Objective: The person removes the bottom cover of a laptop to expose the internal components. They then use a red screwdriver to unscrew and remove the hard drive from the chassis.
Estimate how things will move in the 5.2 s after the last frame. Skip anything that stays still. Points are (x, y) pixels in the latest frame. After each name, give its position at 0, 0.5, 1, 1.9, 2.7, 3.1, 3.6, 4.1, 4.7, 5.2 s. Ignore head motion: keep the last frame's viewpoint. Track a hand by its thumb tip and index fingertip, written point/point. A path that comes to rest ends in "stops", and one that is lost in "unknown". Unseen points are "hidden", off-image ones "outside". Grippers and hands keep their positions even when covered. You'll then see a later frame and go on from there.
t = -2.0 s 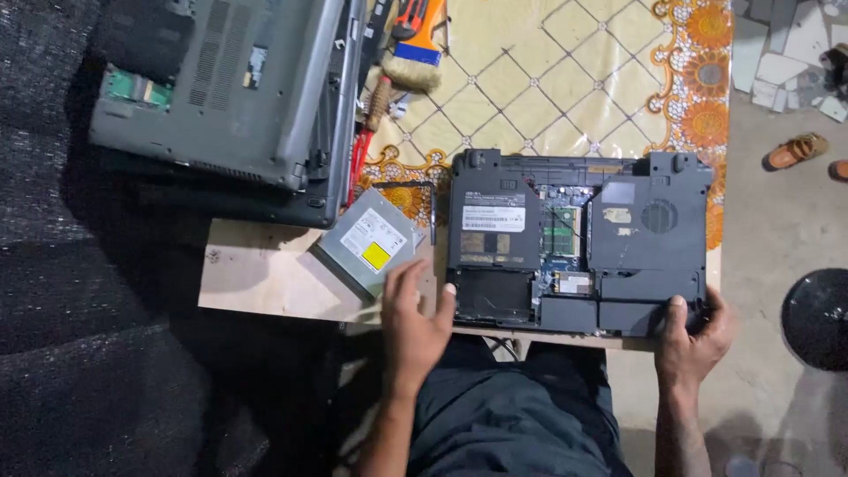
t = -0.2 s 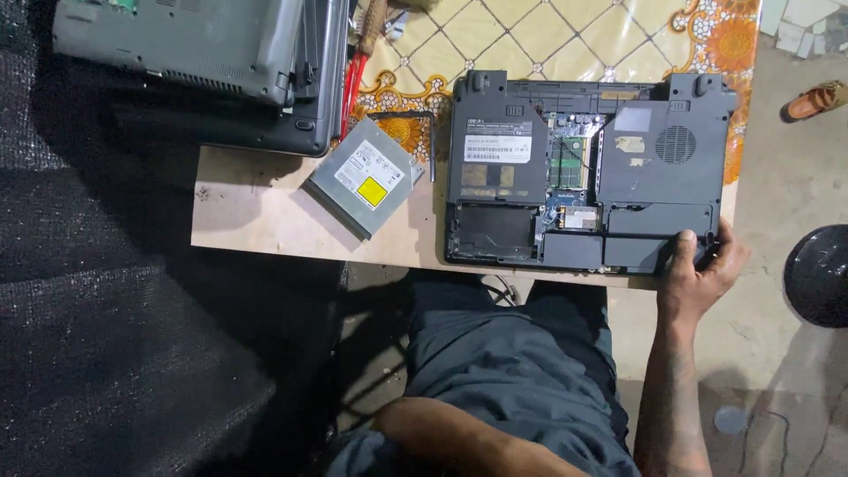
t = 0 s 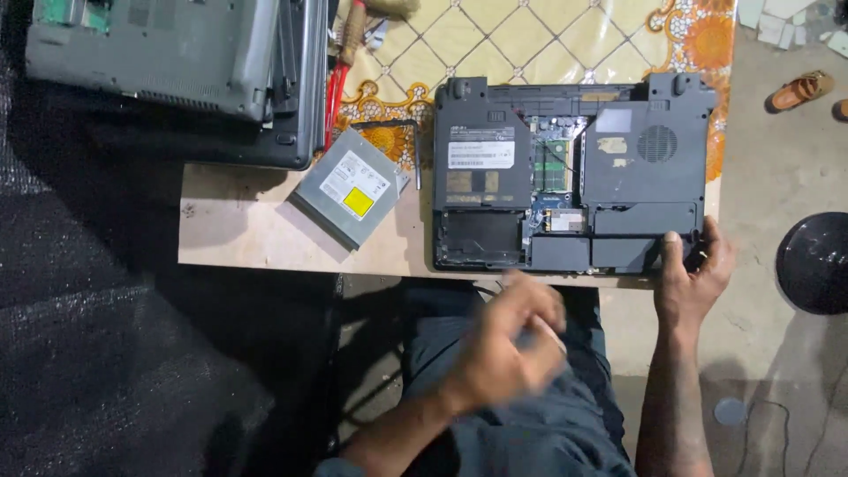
laptop chassis with blue motherboard: (570, 179) (568, 177) (567, 180) (567, 178) (558, 184) (559, 182) (561, 182) (552, 182) stops
black cover piece with round vent: (647, 178) (651, 173) (655, 172) (659, 167) (647, 184) (648, 182) (651, 181) (653, 181) (664, 178) (667, 174)
left hand: (545, 337)/(550, 332) (453, 247)/(433, 241) (451, 249)/(435, 249) (476, 266)/(430, 226) (457, 267)/(415, 206) (464, 268)/(417, 214) (435, 239)/(424, 217) (433, 238)/(424, 232) (437, 235)/(423, 224) (429, 235)/(417, 223)
right hand: (676, 237)/(708, 218) (679, 246)/(717, 226) (681, 246)/(715, 226) (635, 271)/(717, 218) (653, 272)/(700, 246) (645, 272)/(692, 246) (677, 263)/(701, 244) (686, 264)/(709, 237) (700, 248)/(711, 225) (703, 244)/(704, 224)

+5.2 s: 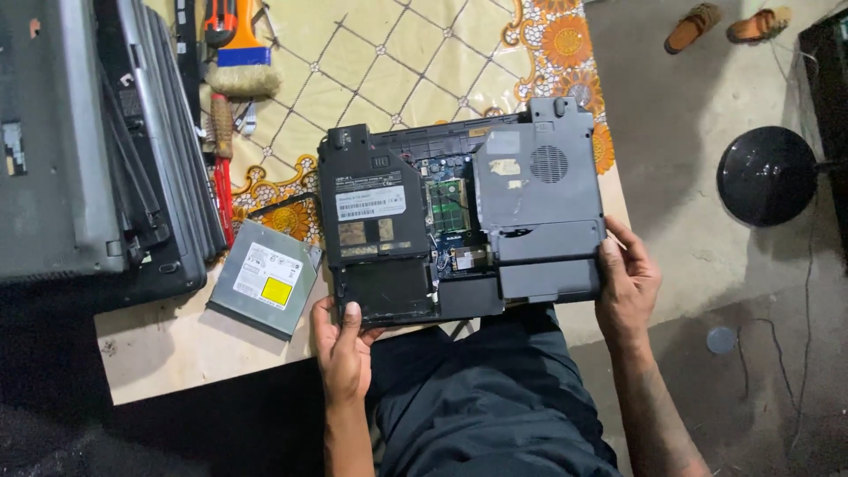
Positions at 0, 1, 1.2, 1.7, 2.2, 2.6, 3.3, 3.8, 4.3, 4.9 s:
black cover piece with white label: (376, 227) (344, 256) (337, 256) (353, 258) (351, 259) (372, 251) (378, 248) (378, 254) stops
black cover piece with round vent: (543, 200) (604, 168) (592, 144) (482, 1) outside (396, 24) (398, 70) stops
left hand: (353, 306)/(342, 294) (300, 328)/(297, 303) (293, 329)/(291, 299) (310, 332)/(306, 302) (307, 338)/(301, 306) (330, 330)/(326, 307) (351, 338)/(343, 316) (348, 334)/(343, 330) (356, 336)/(348, 329) (300, 364)/(304, 365)
right hand: (608, 243)/(607, 220) (647, 229)/(618, 197) (651, 210)/(612, 178) (526, 25)/(509, 33) (480, 2)/(435, 9) (498, 21)/(461, 35) (471, 67)/(475, 54) (446, 166)/(430, 158) (419, 183)/(409, 167) (410, 174)/(413, 166)

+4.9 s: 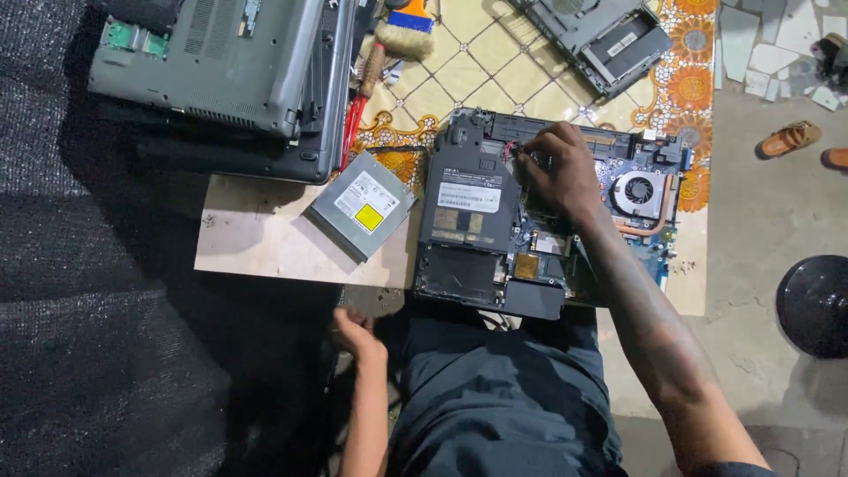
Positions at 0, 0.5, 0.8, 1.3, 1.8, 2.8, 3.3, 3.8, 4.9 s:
left hand: (346, 307)/(347, 311) (329, 259)/(344, 253) (328, 277)/(337, 275) (411, 297)/(411, 290) (427, 302)/(401, 296) (443, 248)/(419, 230) stops
right hand: (521, 159)/(527, 153) (521, 156)/(526, 151) (519, 155)/(522, 149) (524, 157)/(524, 152) (528, 148)/(522, 153) (513, 153)/(520, 152) (515, 154)/(521, 153) (513, 156)/(518, 156) (505, 153)/(521, 152)

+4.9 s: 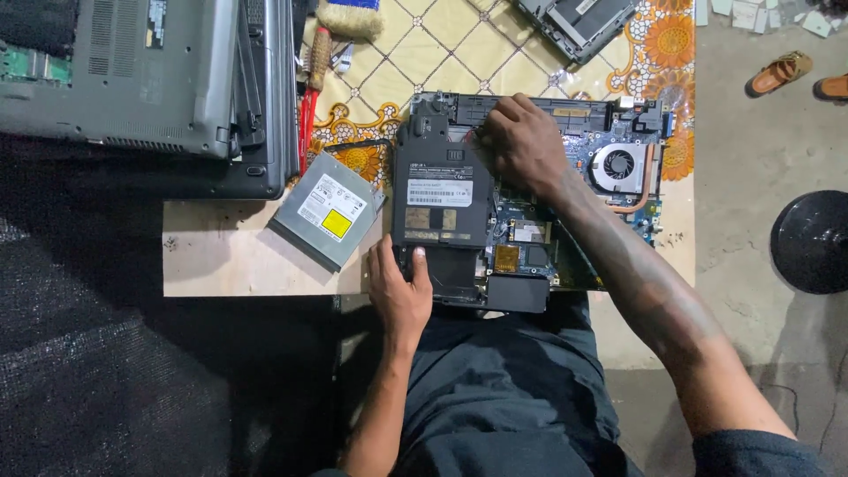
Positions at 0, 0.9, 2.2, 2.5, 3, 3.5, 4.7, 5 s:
black cover piece with white label: (441, 212) (449, 218) (427, 208) (426, 208) (426, 208) (423, 207) stops
left hand: (413, 252)/(395, 235) (506, 129)/(503, 113) (507, 130)/(500, 121) (507, 134)/(502, 125) (508, 130)/(496, 125) (506, 133)/(500, 131) (492, 126)/(491, 129) (482, 127)/(486, 122)
right hand: (474, 137)/(490, 134) (499, 160)/(504, 127) (493, 163)/(504, 131) (493, 164)/(504, 132) (494, 162)/(503, 131) (497, 161)/(507, 132) (500, 142)/(497, 132) (494, 135)/(487, 129)

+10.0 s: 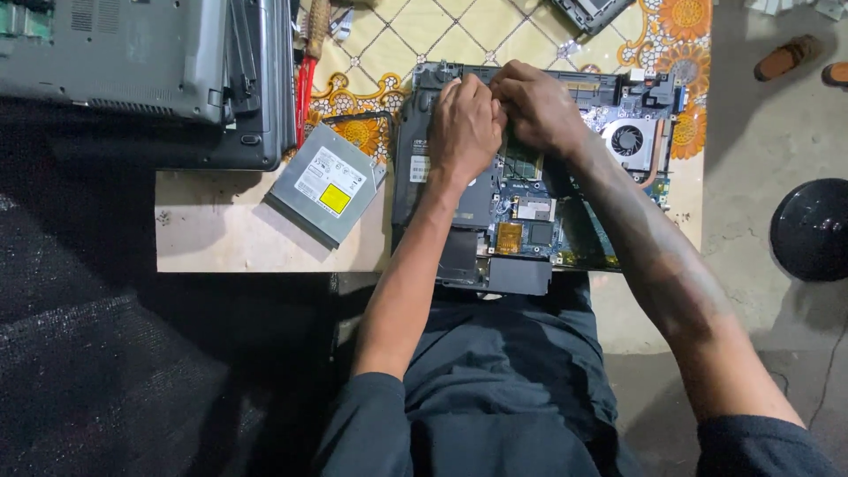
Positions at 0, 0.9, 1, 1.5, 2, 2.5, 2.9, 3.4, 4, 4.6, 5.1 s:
black cover piece with white label: (419, 189) (412, 191) (409, 193) (440, 198) (437, 190) (432, 196) (433, 168) outside outside outside outside
left hand: (497, 102)/(490, 101) (487, 99)/(488, 111) (487, 99)/(486, 117) (482, 95)/(488, 98) (450, 216)/(395, 147) (436, 239)/(398, 172) (313, 176)/(357, 150) (424, 188)/(423, 171) (442, 207)/(446, 203) stops
right hand: (503, 103)/(492, 97) (513, 96)/(495, 101) (518, 96)/(496, 96) (527, 85)/(509, 75) (512, 315)/(486, 244) (508, 298)/(489, 279) (560, 239)/(519, 225) (695, 39)/(682, 27) outside outside (619, 15)/outside

